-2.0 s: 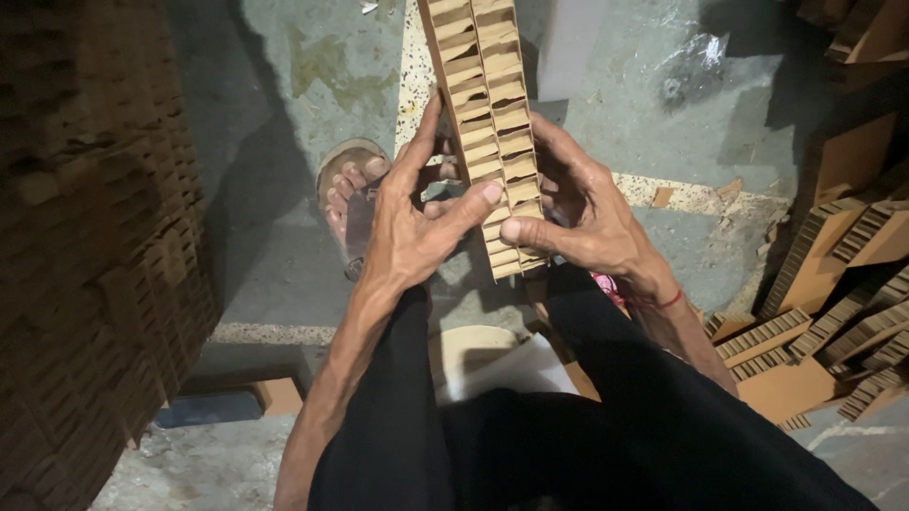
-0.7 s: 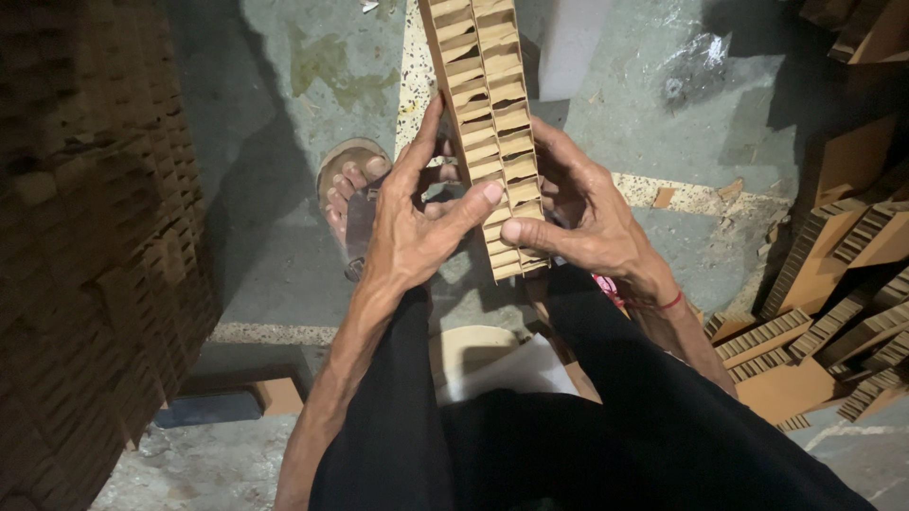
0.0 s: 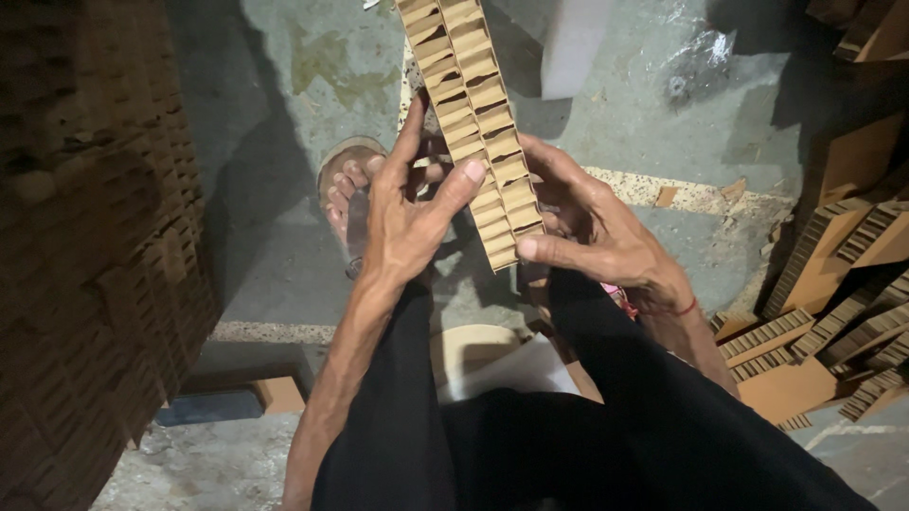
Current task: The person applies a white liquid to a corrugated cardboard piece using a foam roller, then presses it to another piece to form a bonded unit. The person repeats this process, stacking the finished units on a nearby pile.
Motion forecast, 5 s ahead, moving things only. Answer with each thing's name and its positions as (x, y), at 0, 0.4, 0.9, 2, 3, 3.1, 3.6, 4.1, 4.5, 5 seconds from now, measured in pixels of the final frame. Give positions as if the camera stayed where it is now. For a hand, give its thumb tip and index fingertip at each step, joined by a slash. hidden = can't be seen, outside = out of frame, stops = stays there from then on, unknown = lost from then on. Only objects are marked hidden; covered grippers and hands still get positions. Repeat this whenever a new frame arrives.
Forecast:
two-layer honeycomb cardboard block: (472, 121) (471, 121) (470, 123) (487, 131) (479, 131) (471, 136) (489, 144) (490, 152) stops
left hand: (478, 166)/(421, 94) (477, 167)/(423, 97) (477, 171)/(423, 98) (492, 190)/(436, 98) (479, 172)/(430, 87) (461, 160)/(415, 76) (463, 175)/(429, 85) (462, 169)/(432, 89) (465, 170)/(436, 92) (468, 171)/(437, 96)
right hand: (523, 246)/(513, 144) (519, 248)/(512, 148) (519, 249)/(512, 149) (509, 209)/(512, 113) (502, 226)/(513, 119) (502, 237)/(512, 124) (515, 176)/(525, 78) (517, 177)/(520, 84) stops

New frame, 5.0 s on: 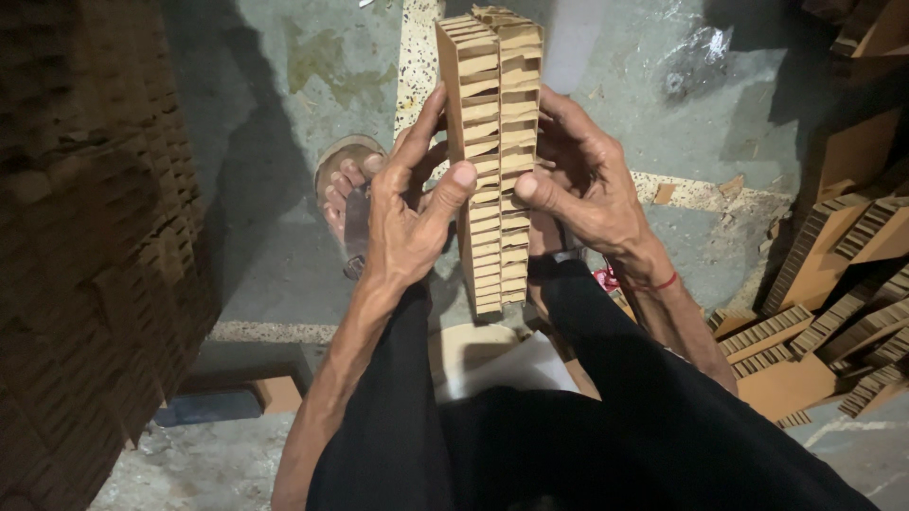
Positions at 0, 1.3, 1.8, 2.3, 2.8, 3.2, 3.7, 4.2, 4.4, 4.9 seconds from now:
left hand: (472, 172)/(440, 98) (475, 172)/(441, 99) (474, 172)/(440, 98) (484, 182)/(449, 100) stops
right hand: (519, 183)/(526, 90) (516, 185)/(521, 97) (516, 184)/(519, 99) (509, 175)/(521, 95) (510, 179)/(521, 97) (512, 179)/(520, 102) stops

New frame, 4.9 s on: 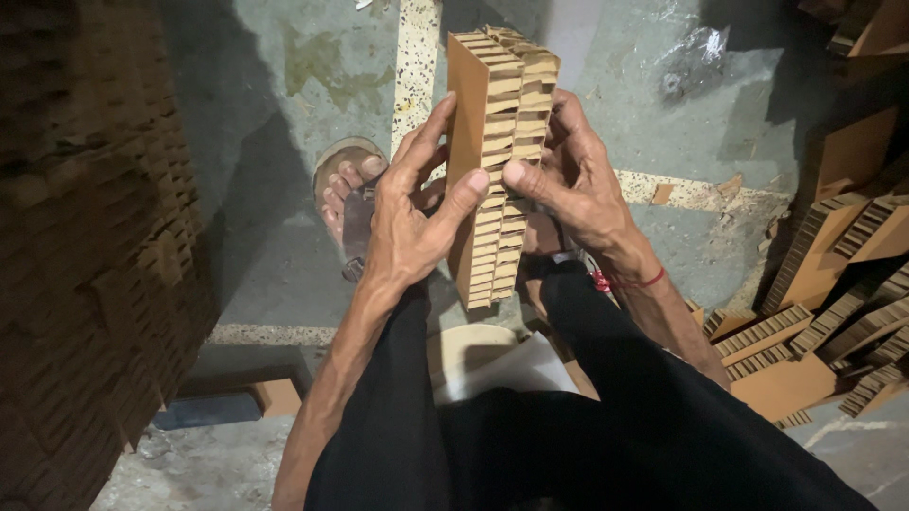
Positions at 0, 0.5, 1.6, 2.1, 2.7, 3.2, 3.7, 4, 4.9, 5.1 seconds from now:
two-layer honeycomb cardboard block: (498, 156) (445, 133) (471, 116) (466, 115) (467, 119) (466, 118) (463, 119) (456, 120) (478, 120) (477, 118)
left hand: (483, 176)/(449, 97) (399, 116)/(370, 63) (471, 161)/(411, 79) (470, 160)/(414, 80) (469, 161)/(418, 83) (468, 163)/(419, 84) (462, 161)/(416, 86) (448, 166)/(433, 92) (474, 170)/(433, 105) (472, 169)/(435, 107)
right hand: (509, 171)/(519, 98) (504, 219)/(509, 105) (508, 185)/(506, 105) (505, 184)/(501, 110) (504, 188)/(495, 114) (509, 186)/(497, 118) (514, 181)/(498, 122) (521, 162)/(500, 115) (498, 192)/(494, 135) (496, 193)/(493, 135)

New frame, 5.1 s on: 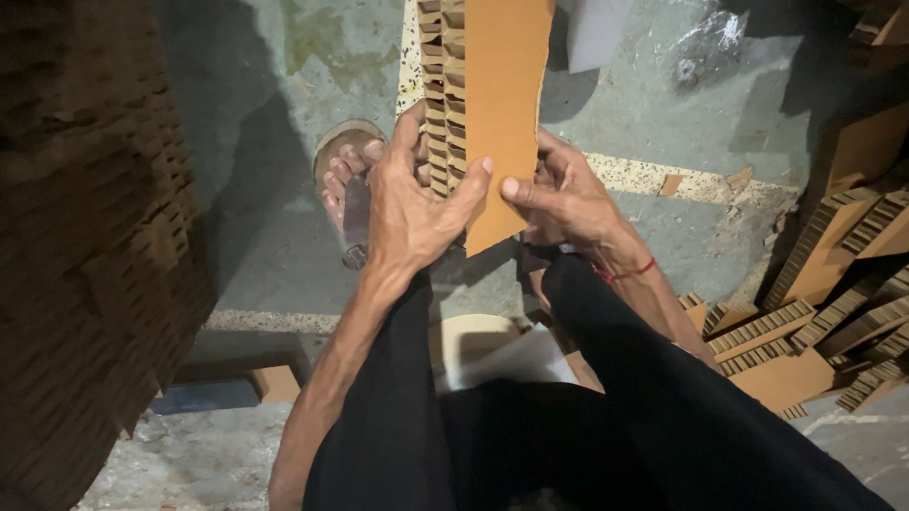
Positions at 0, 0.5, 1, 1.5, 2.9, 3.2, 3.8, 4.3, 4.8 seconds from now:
two-layer honeycomb cardboard block: (489, 111) (485, 112) (450, 90) (448, 91) (451, 92) (451, 88) (459, 31) (470, 31) hidden
left hand: (482, 162)/(446, 99) (479, 163)/(445, 101) (451, 137)/(411, 80) (447, 139)/(409, 82) (451, 140)/(413, 82) (448, 141)/(411, 83) (458, 141)/(421, 58) (465, 150)/(421, 60) unknown
right hand: (506, 187)/(504, 129) (502, 191)/(495, 127) (499, 199)/(490, 134) (497, 200)/(487, 129) (496, 202)/(487, 133) (497, 203)/(490, 134) (512, 205)/(509, 120) (523, 204)/(520, 122) (408, 493)/outside

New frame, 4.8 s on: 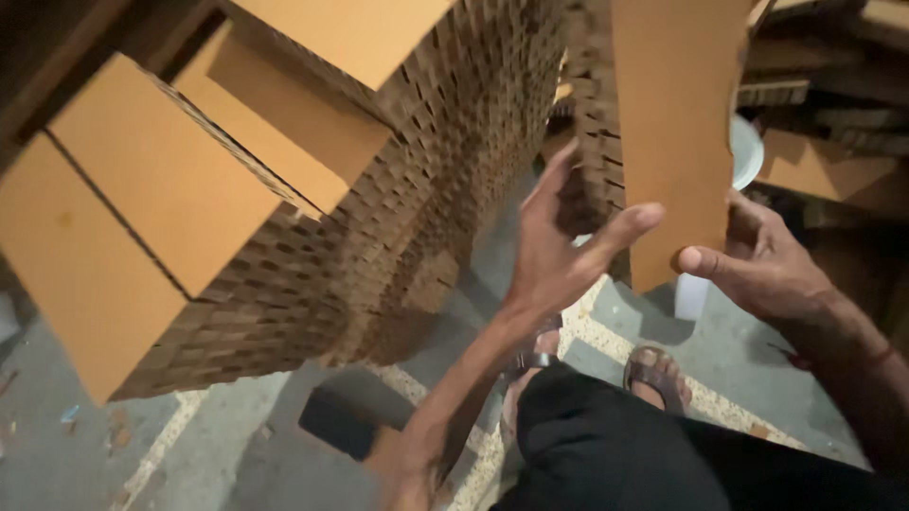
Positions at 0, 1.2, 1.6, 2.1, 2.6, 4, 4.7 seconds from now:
two-layer honeycomb cardboard block: (665, 121) (300, 316) (295, 337) (313, 359) (343, 364) (347, 344) outside
left hand: (641, 220)/(599, 148) (431, 343)/(380, 260) (427, 356)/(379, 271) (407, 369)/(345, 301) (357, 379)/(337, 319) (355, 330)/(317, 296) (71, 340)/(41, 257)
right hand: (681, 261)/(670, 197) (491, 407)/(475, 243) (494, 421)/(475, 248) (515, 426)/(485, 256) (540, 416)/(502, 255) (561, 365)/(536, 215) (542, 292)/(494, 230)

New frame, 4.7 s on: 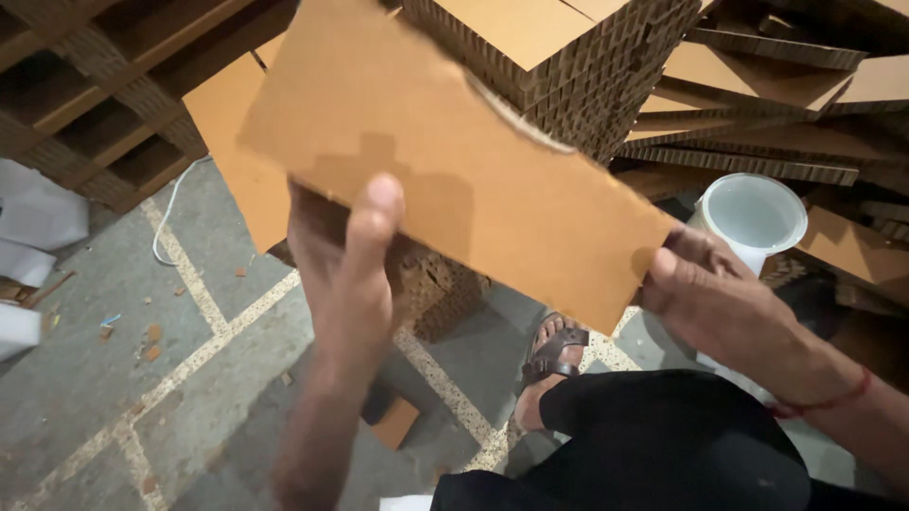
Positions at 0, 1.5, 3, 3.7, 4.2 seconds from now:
two-layer honeycomb cardboard block: (454, 163) (445, 11) (449, 40) (449, 40) hidden
left hand: (387, 189)/(356, 139) (451, 368)/(438, 338) (464, 373)/(455, 347) (446, 372)/(445, 356) (524, 402)/(522, 391)
right hand: (661, 264)/(608, 226) (540, 92)/(527, 105) (529, 157)/(516, 141) (635, 221)/(618, 208) (817, 441)/(818, 428)

